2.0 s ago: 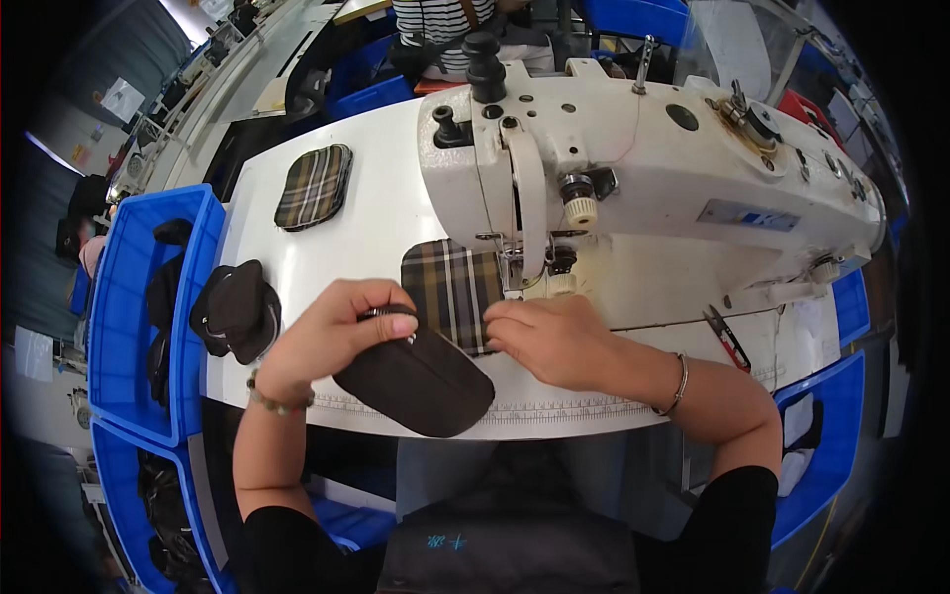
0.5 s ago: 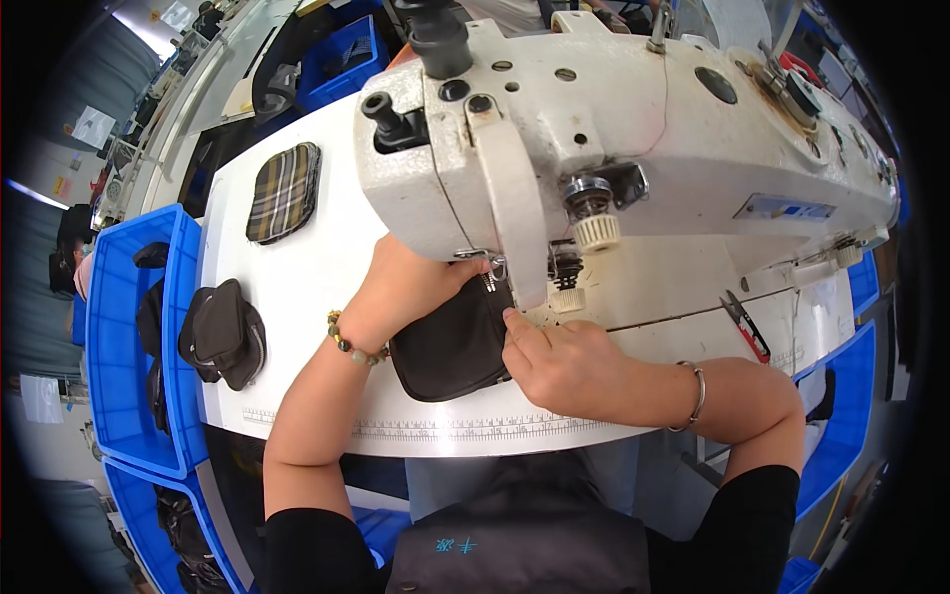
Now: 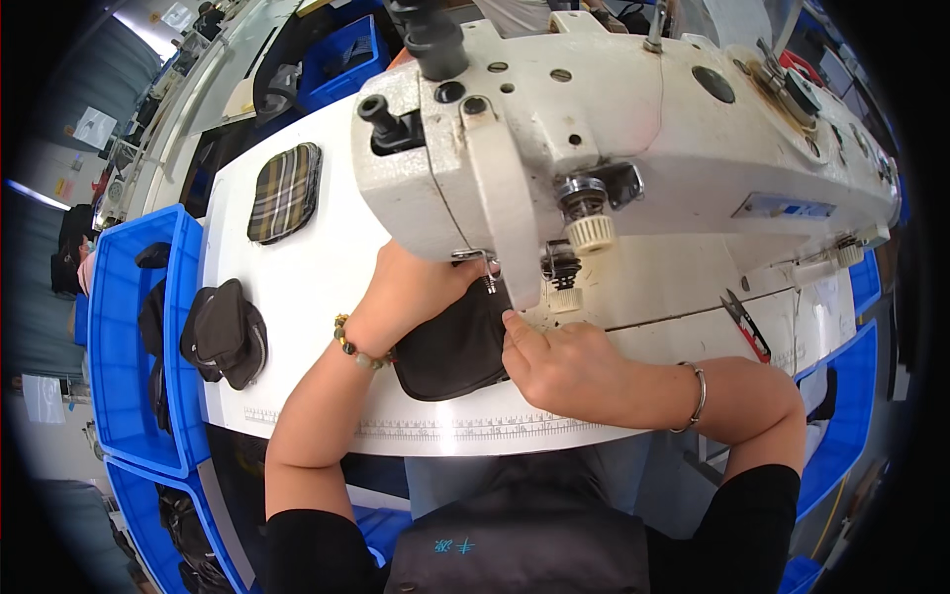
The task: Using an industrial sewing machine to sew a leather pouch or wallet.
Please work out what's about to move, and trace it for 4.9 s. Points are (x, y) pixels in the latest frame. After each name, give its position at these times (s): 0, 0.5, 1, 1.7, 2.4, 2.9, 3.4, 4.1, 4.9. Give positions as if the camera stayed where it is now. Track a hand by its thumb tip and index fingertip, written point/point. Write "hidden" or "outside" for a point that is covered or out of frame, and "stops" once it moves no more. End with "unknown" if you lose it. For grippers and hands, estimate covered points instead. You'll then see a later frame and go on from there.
dark brown zippered pouch: (451, 340) (453, 309) (453, 301) (436, 267) (458, 275) (454, 273) (456, 280) (471, 286) (462, 288)
plaid fabric piece: hidden (485, 351) (479, 345) (497, 327) (501, 332) (490, 340) (492, 341) (488, 343) hidden
left hand: (483, 270)/(477, 241) (498, 236)/(502, 187) (449, 248)/(443, 207) (466, 301)/(486, 283) (473, 299)/(479, 297) (498, 323)/(500, 278) (497, 322)/(494, 293) (487, 328)/(492, 313) (485, 331)/(491, 312)
right hand: (531, 357)/(528, 347) (528, 325)/(520, 311) (522, 315)/(510, 290) (526, 302)/(520, 289) (525, 303)/(521, 281) (530, 306)/(530, 300) (532, 308)/(530, 303) (542, 365)/(518, 327) (528, 373)/(502, 335)

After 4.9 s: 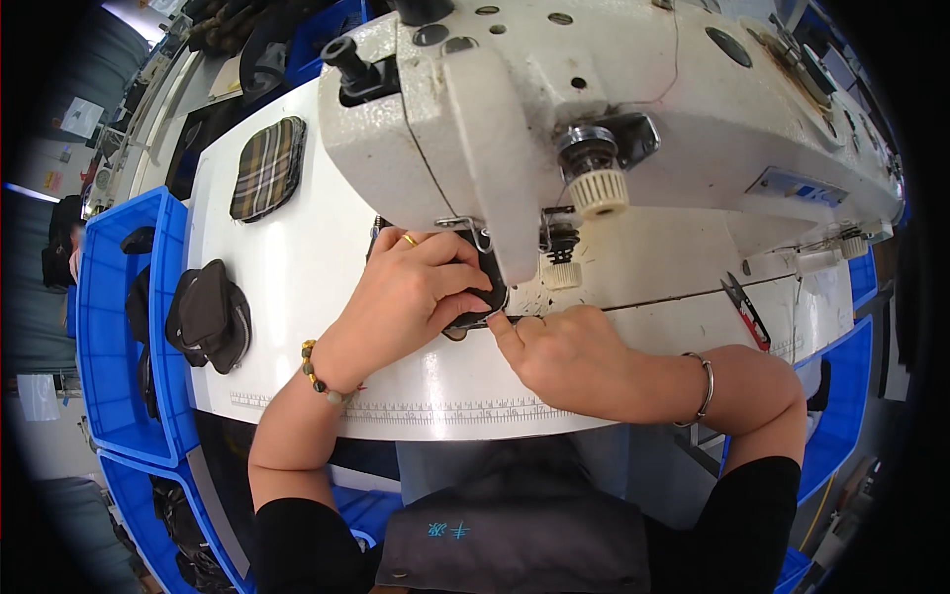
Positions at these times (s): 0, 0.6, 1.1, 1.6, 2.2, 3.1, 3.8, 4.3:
left hand: (476, 310)/(482, 289) (475, 282)/(479, 259) (474, 256)/(475, 208) (482, 272)/(477, 224) (486, 264)/(480, 232) (486, 272)/(482, 240) (487, 258)/(480, 208) (486, 251)/(486, 207)
right hand: (522, 354)/(495, 314) (521, 321)/(506, 293) (524, 311)/(518, 302) (525, 279)/(506, 258) (518, 285)/(517, 273) (543, 294)/(520, 267) (539, 273)/(516, 252) (543, 271)/(520, 250)

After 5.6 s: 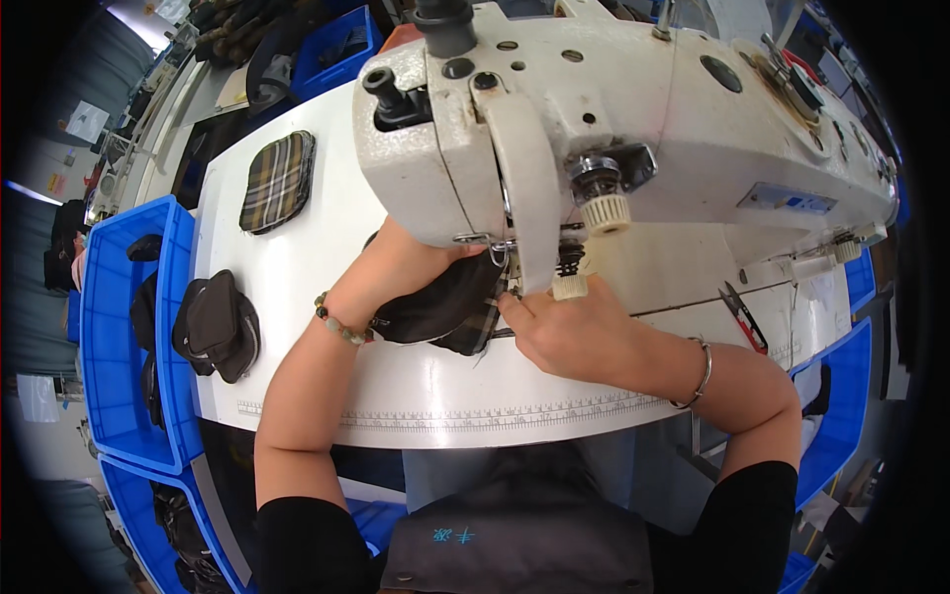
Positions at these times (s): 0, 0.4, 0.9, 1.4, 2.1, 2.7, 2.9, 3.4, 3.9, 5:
dark brown zippered pouch: (439, 297) (438, 305) (444, 312) (450, 309) (475, 286) (472, 267) (485, 280) (462, 297) (453, 307) (456, 284)
plaid fabric piece: (471, 330) (476, 328) (488, 333) (495, 329) (508, 323) (497, 324) (501, 326) (488, 330) (474, 333) hidden
left hand: (481, 253)/(483, 218) (480, 261)/(481, 222) (482, 262)/(483, 231) (476, 251)/(475, 225) (466, 308)/(472, 268) (475, 290)/(476, 278) (480, 305)/(470, 276) (498, 322)/(511, 282) (479, 294)/(481, 282) (488, 286)/(486, 270)
right hand: (523, 321)/(508, 295) (524, 319)/(511, 294) (520, 315)/(504, 273) (519, 317)/(508, 280) (525, 274)/(535, 275) (537, 282)/(531, 275) (535, 287)/(536, 280) (534, 303)/(541, 303) (530, 333)/(520, 319) (535, 323)/(533, 312)

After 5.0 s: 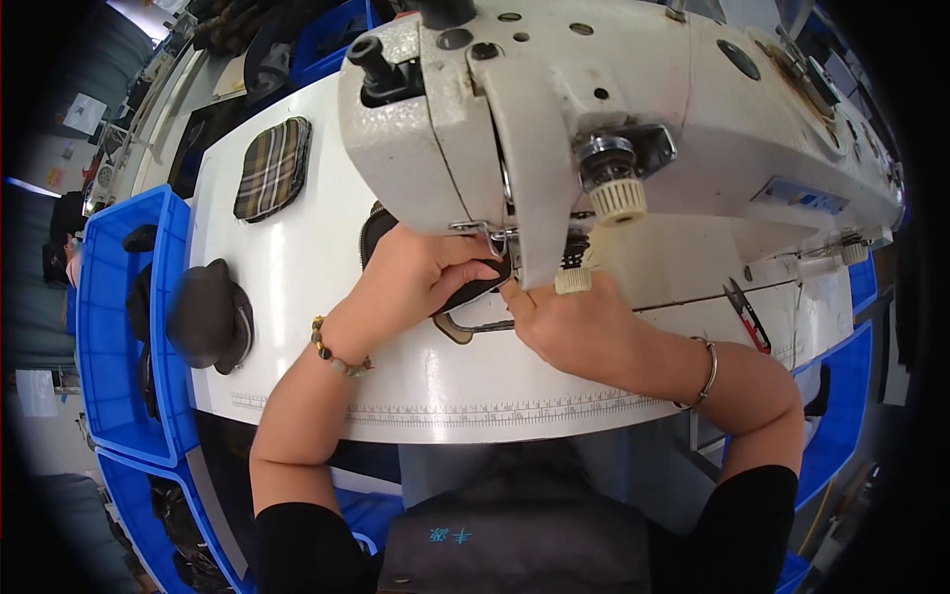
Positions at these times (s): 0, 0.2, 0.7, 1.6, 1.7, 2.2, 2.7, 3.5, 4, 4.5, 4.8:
dark brown zippered pouch: (453, 275) (440, 272) (438, 273) (438, 270) (439, 269) (449, 286) (445, 297) (455, 315) (452, 297) (465, 315) (469, 318)
left hand: (485, 277)/(484, 260) (489, 268)/(487, 245) (487, 278)/(491, 262) (481, 259)/(483, 238) (479, 255)/(482, 235) (478, 251)/(472, 225) (478, 251)/(478, 233) (479, 251)/(476, 227) (429, 314)/(463, 281) (432, 323)/(472, 297) (460, 343)/(491, 309)
right hand: (533, 315)/(532, 304) (533, 298)/(528, 292) (524, 282)/(522, 282) (543, 282)/(521, 255) (548, 283)/(524, 256) (537, 300)/(504, 269) (539, 298)/(503, 264) (532, 283)/(517, 272) (551, 295)/(553, 289) (510, 368)/(510, 346) (520, 379)/(513, 349)

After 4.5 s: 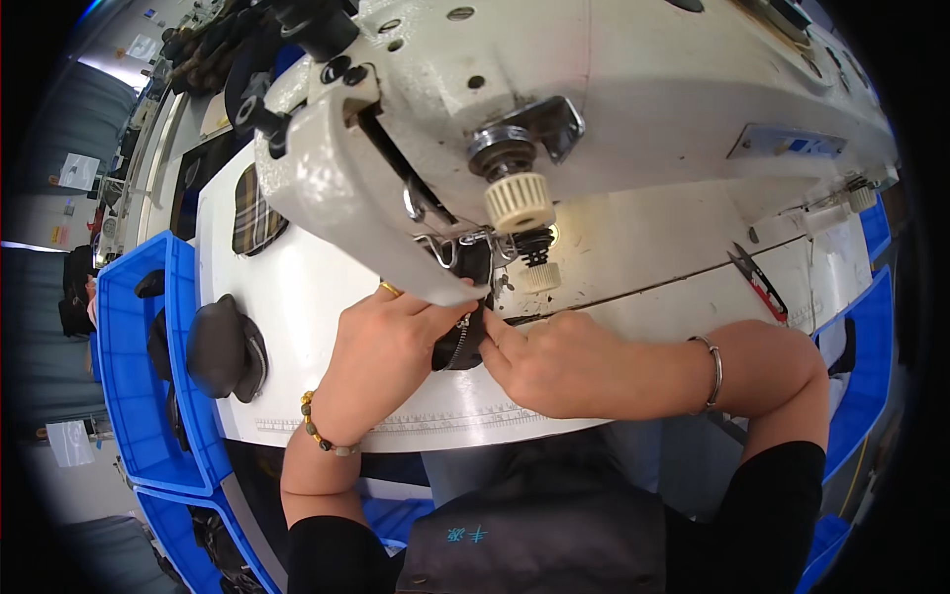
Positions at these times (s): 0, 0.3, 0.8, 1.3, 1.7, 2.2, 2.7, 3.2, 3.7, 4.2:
dark brown zippered pouch: (462, 319) (466, 322) (473, 308) (478, 289) (481, 279) (460, 256) (455, 260) (438, 260) (452, 279) (410, 271)
left hand: (430, 332)/(465, 301) (460, 347)/(485, 311) (471, 310)/(481, 280) (459, 320)/(487, 295) (466, 322)/(494, 298) (460, 277)/(478, 255) (446, 280)/(475, 257) (461, 277)/(481, 258) (433, 274)/(444, 259) (453, 332)/(475, 280)
right hand: (514, 367)/(511, 345) (526, 376)/(515, 347) (530, 346)/(531, 328) (529, 362)/(522, 336) (525, 364)/(527, 345) (525, 319)/(497, 287) (515, 323)/(485, 294) (522, 314)/(509, 296) (522, 310)/(515, 298) (516, 313)/(515, 309)

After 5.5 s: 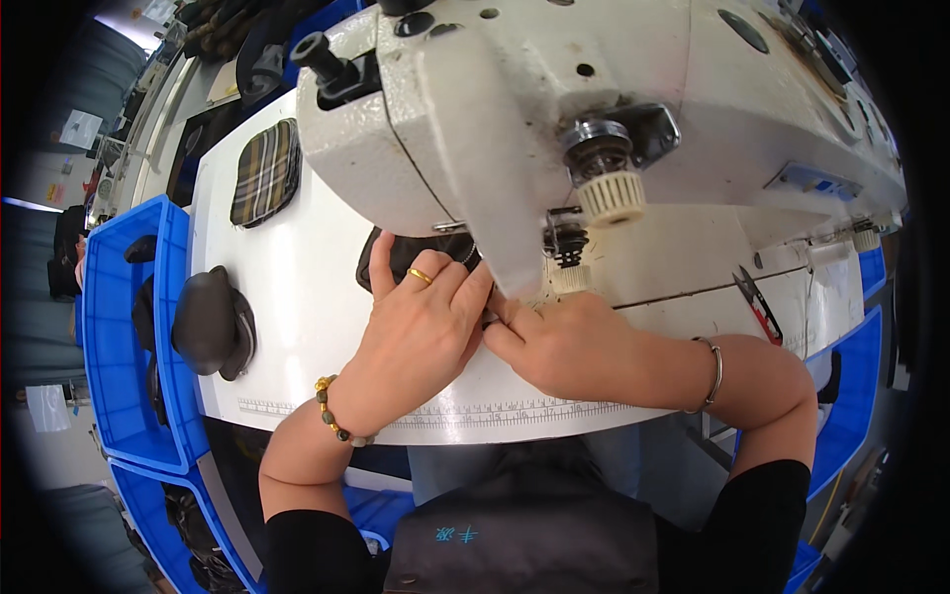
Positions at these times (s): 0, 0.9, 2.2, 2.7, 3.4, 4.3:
dark brown zippered pouch: (423, 252) (388, 264) (403, 254) (399, 256) (398, 254) (388, 244)
left hand: (472, 313)/(492, 264) (488, 303)/(503, 268) (465, 311)/(489, 288) (478, 321)/(500, 305) (482, 297)/(502, 281) (465, 283)/(488, 264)
right hand: (517, 344)/(517, 332) (521, 335)/(528, 331) (519, 347)/(523, 337) (525, 365)/(530, 352) (531, 335)/(537, 331) (522, 327)/(525, 325)

